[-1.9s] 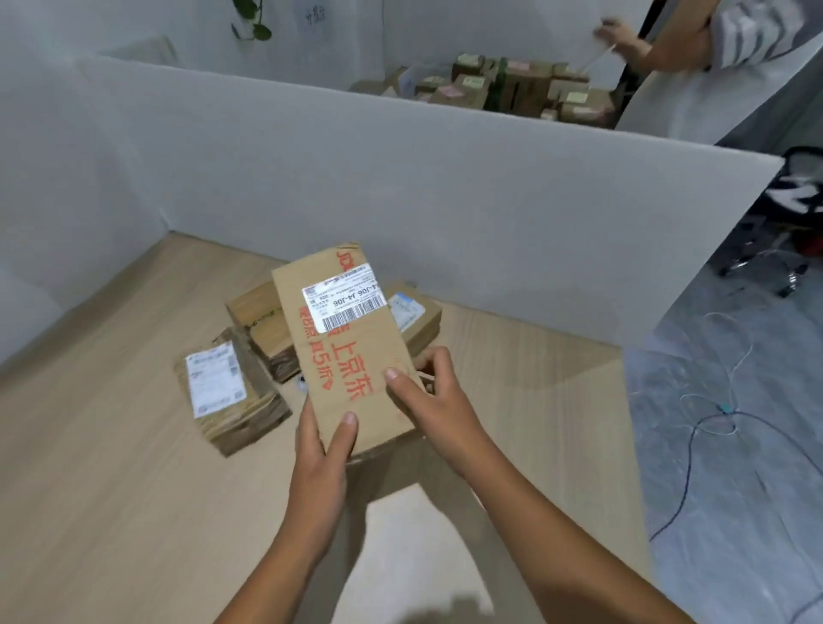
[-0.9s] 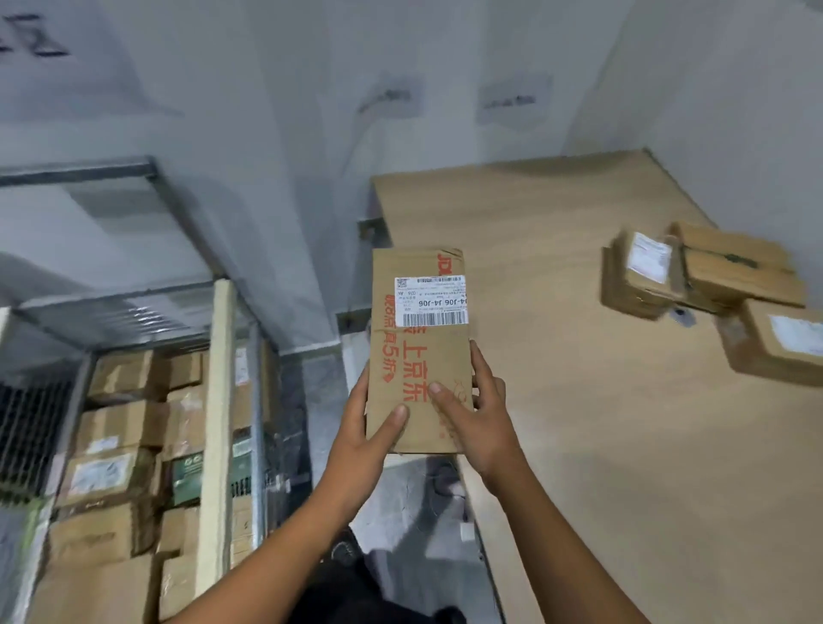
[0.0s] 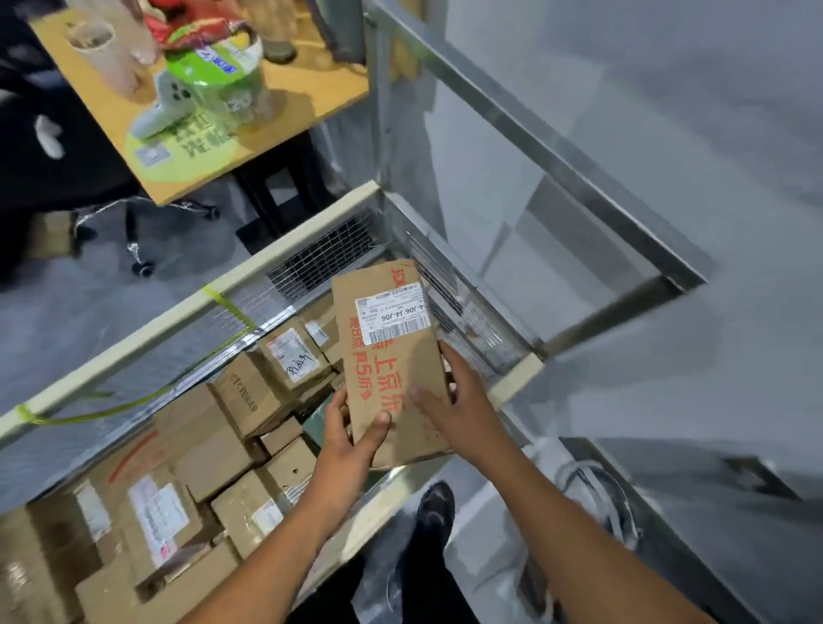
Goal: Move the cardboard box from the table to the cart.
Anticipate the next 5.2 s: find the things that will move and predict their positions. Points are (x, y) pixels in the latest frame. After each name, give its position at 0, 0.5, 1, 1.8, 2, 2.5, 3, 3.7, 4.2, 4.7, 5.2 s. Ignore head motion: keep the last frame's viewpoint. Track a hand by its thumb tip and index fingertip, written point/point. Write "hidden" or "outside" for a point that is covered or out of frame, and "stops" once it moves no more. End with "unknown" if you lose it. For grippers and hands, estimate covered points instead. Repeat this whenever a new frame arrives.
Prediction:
long cardboard box with red print: (391, 360) (421, 353) (428, 335) stops
small worn cardboard box with white label: outside outside outside outside outside outside outside outside outside (351, 481) (364, 380)
left hand: (390, 406)/(359, 380) (424, 357)/(397, 352) (422, 348)/(396, 337) outside unknown
right hand: (404, 386)/(431, 336) (433, 336)/(442, 309) (430, 333)/(445, 312) outside unknown

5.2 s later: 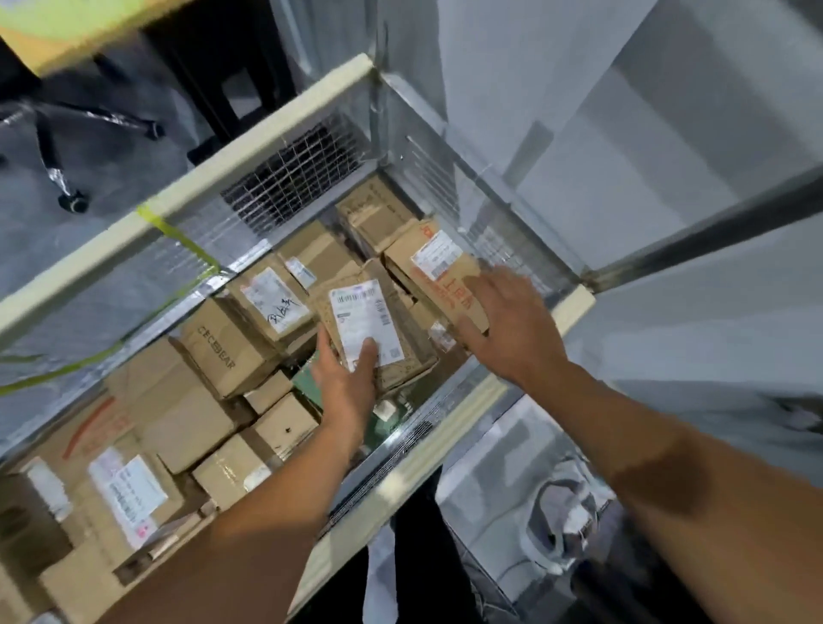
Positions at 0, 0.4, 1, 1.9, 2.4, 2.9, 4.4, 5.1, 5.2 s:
small worn cardboard box with white label: (370, 328) (404, 319) (409, 322) (395, 309) stops
cardboard box with green leaf tape: outside outside outside outside outside outside outside (422, 563) (362, 504)
left hand: (374, 331)/(323, 314) (413, 321)/(372, 315) (419, 333)/(376, 317) unknown
right hand: (462, 318)/(474, 287) (455, 320)/(467, 274) (452, 322)/(468, 278) outside unknown

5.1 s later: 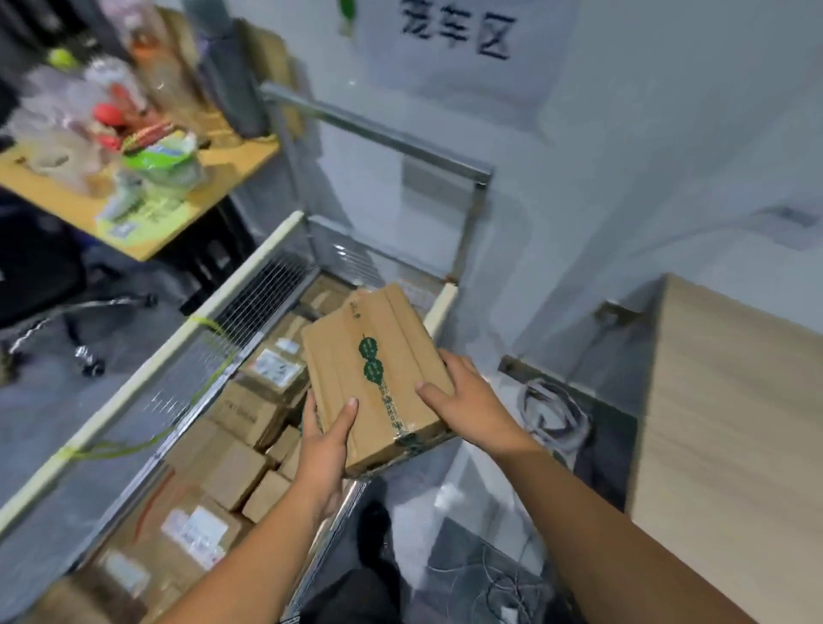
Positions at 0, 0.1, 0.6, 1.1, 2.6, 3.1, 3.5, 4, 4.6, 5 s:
cardboard box with green leaf tape: (377, 377) (347, 376) (339, 385) (334, 390) hidden hidden hidden hidden hidden (336, 401)
small cardboard box with blue and white label: outside outside outside outside outside outside outside outside outside (625, 578)
left hand: (359, 399)/(321, 382) (330, 392)/(296, 387) (299, 407)/(278, 421) (333, 398)/(318, 416) outside outside outside outside outside (620, 614)/(586, 535)
right hand: (419, 378)/(434, 345) (389, 368)/(401, 342) (363, 351)/(373, 341) (361, 353)/(366, 337) outside outside outside outside outside outside/(679, 597)

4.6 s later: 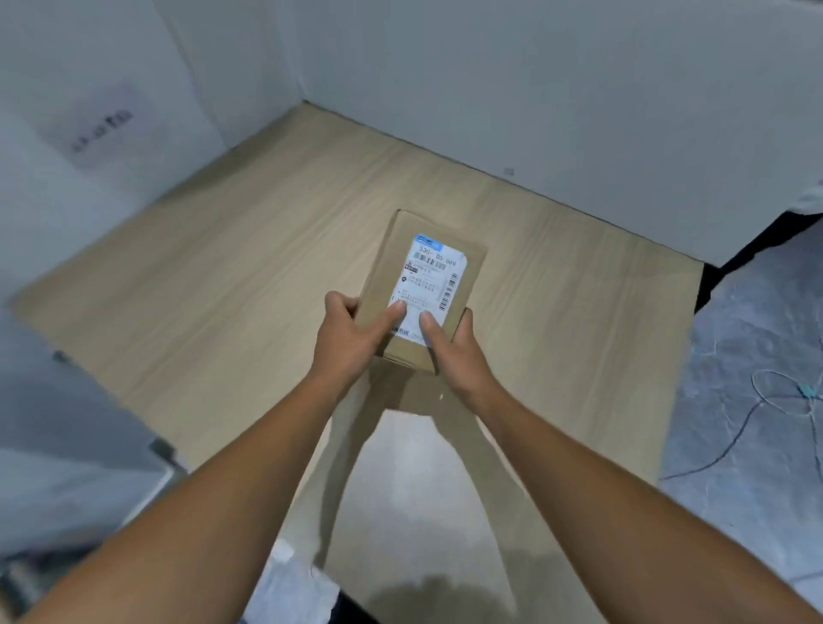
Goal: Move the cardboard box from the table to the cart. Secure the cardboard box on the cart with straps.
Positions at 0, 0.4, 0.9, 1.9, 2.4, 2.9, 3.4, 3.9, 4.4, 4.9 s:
small cardboard box with blue and white label: (422, 288) (63, 580) outside outside outside outside stops
left hand: (403, 302)/(365, 307) (53, 623)/(6, 619) outside outside outside outside outside outside outside outside
right hand: (420, 314)/(435, 316) (85, 587)/(100, 524) outside outside outside outside outside outside outside outside

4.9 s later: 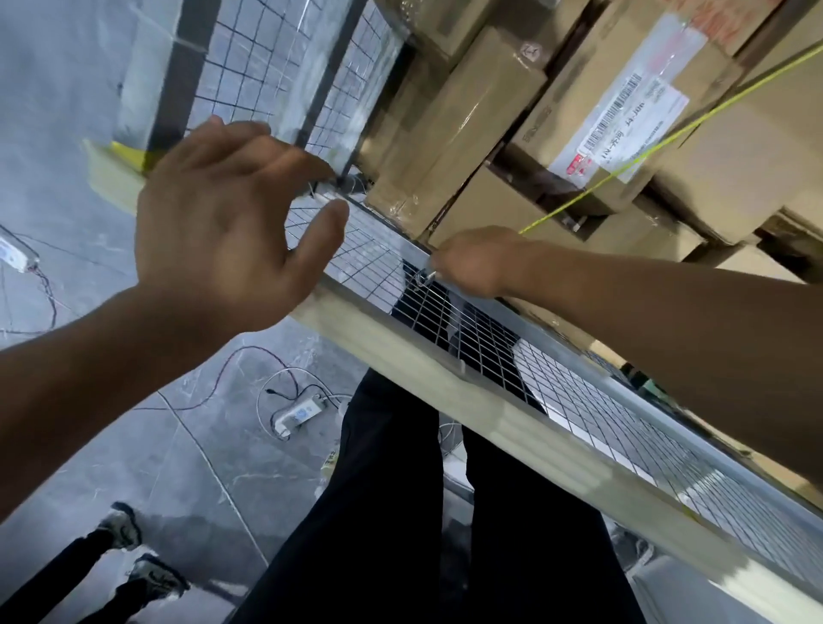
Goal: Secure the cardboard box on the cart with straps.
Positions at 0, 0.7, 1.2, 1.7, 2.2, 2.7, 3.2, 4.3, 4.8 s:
yellow elastic strap: (669, 139) (661, 133) (689, 121) outside outside outside outside outside outside
left hand: (329, 191)/(313, 168) (339, 198)/(312, 159) (344, 207)/(328, 164) outside unknown
right hand: (448, 270)/(437, 268) (461, 271)/(442, 234) (456, 266)/(450, 246) outside outside outside outside outside outside

